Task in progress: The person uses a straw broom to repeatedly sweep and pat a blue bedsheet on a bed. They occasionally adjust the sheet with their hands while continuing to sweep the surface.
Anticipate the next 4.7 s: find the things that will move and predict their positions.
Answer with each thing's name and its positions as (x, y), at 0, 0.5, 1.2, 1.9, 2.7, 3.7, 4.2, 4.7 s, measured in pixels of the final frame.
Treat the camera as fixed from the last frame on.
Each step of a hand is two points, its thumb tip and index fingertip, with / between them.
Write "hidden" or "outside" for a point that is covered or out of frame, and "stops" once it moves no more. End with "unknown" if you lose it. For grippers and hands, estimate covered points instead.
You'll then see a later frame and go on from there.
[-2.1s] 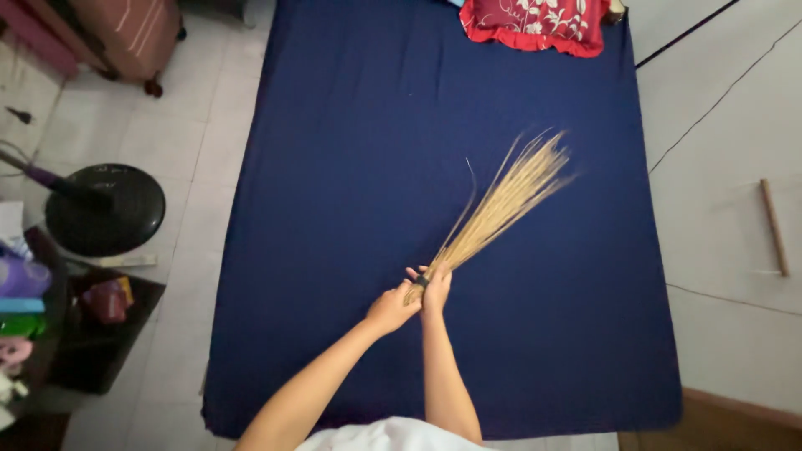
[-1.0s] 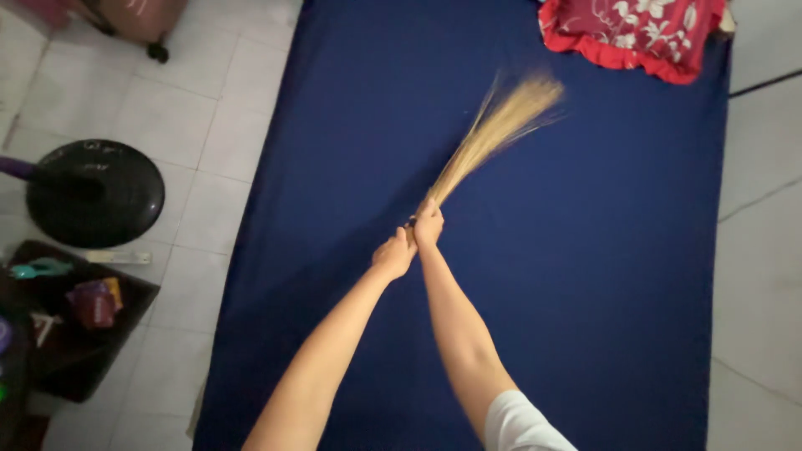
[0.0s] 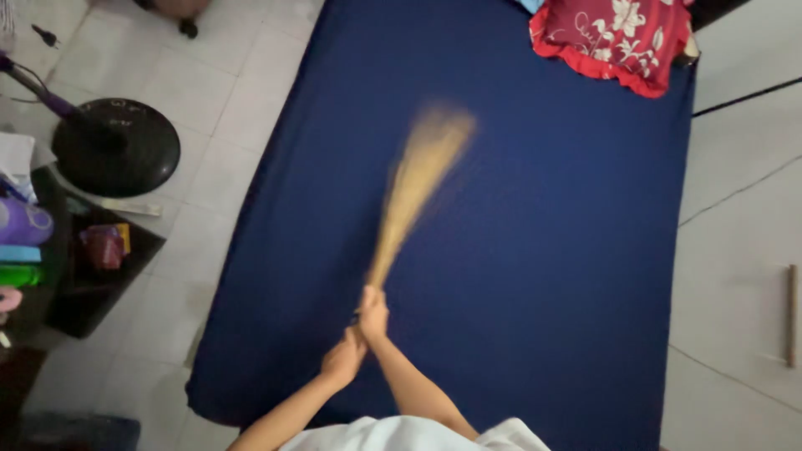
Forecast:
straw broom: (407, 207) (400, 258) (265, 325) (334, 385) (398, 433) outside outside outside
left hand: (369, 338)/(353, 332) (383, 416)/(371, 400) outside outside outside outside outside outside
right hand: (368, 286)/(366, 292) (382, 362)/(380, 365) outside/(267, 439) outside outside outside outside outside

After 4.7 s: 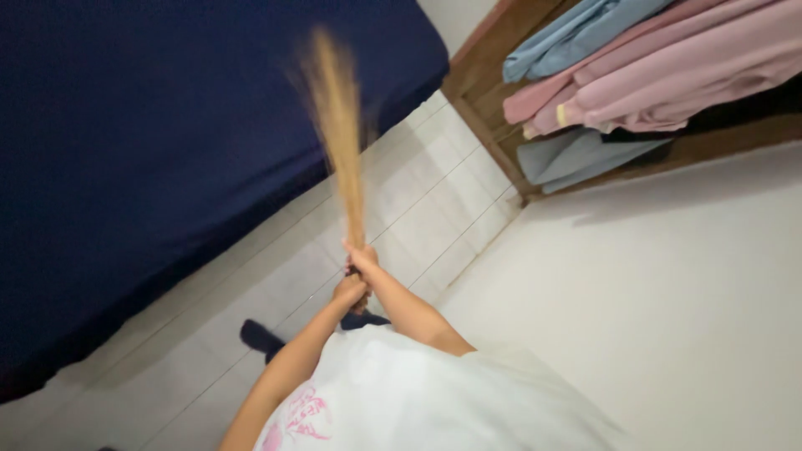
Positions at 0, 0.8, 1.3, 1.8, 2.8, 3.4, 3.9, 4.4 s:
straw broom: (345, 157) (369, 99) (217, 37) (343, 15) outside outside (89, 100) outside
left hand: (366, 274)/(366, 280) (393, 222)/(389, 228) (359, 167)/(359, 174) (360, 138)/(358, 143) (335, 69)/(344, 78) (297, 15)/(307, 23) (255, 27)/(266, 36) (343, 38)/(349, 48)
right hand: (338, 242)/(343, 252) (362, 181)/(367, 191) (307, 155)/(310, 145) (329, 100)/(334, 108) (294, 66)/(298, 72) (269, 5)/(281, 8) (220, 94)/(221, 92) (316, 16)/(324, 29)

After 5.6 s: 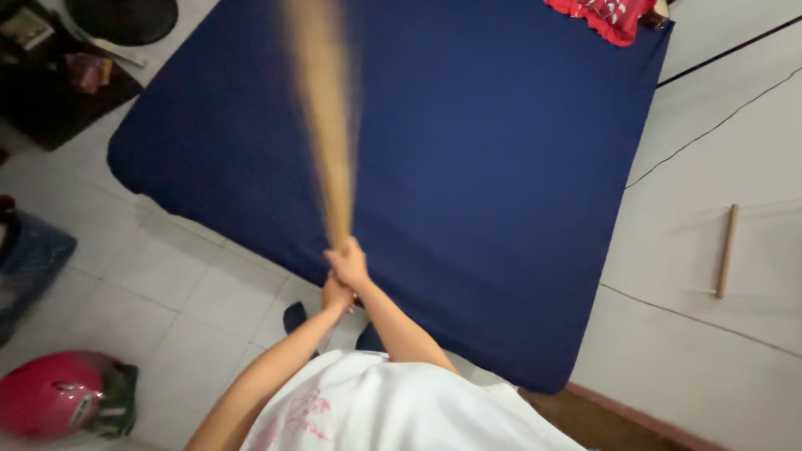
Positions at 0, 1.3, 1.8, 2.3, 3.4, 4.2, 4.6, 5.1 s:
straw broom: (328, 132) (443, 189) (281, 100) (462, 95) (309, 4) (333, 91) (509, 166) (315, 130)
left hand: (349, 269)/(343, 264) (382, 268)/(384, 274) (307, 223)/(308, 238) (395, 209)/(393, 197) (347, 162)/(360, 138) (326, 194)/(329, 165) (311, 213)/(309, 194) (321, 217)/(318, 197)
right hand: (326, 252)/(335, 242) (380, 242)/(382, 246) (277, 206)/(296, 198) (378, 175)/(378, 182) (367, 92)/(367, 82) (365, 216)/(370, 206) (434, 242)/(439, 242) (359, 268)/(360, 257)

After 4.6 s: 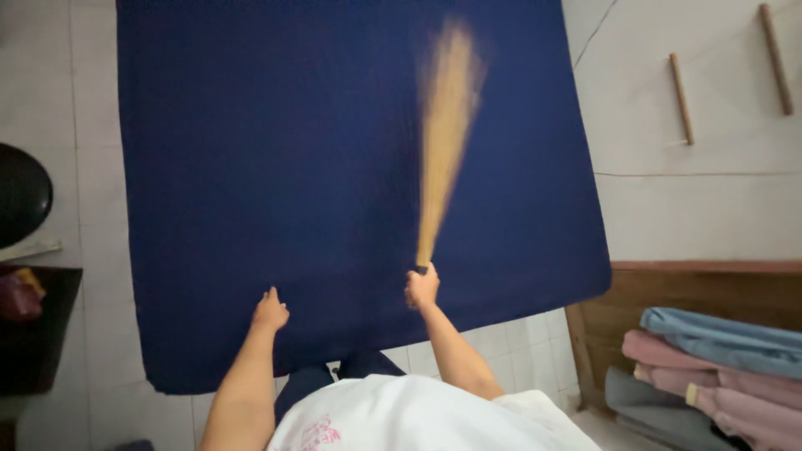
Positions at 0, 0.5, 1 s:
straw broom: (441, 157) (235, 255) (470, 241)
left hand: (285, 300)/(272, 281) (295, 303)/(281, 285) (351, 343)/(334, 326)
right hand: (409, 271)/(413, 267) (356, 345)/(350, 332) (466, 345)/(463, 335)

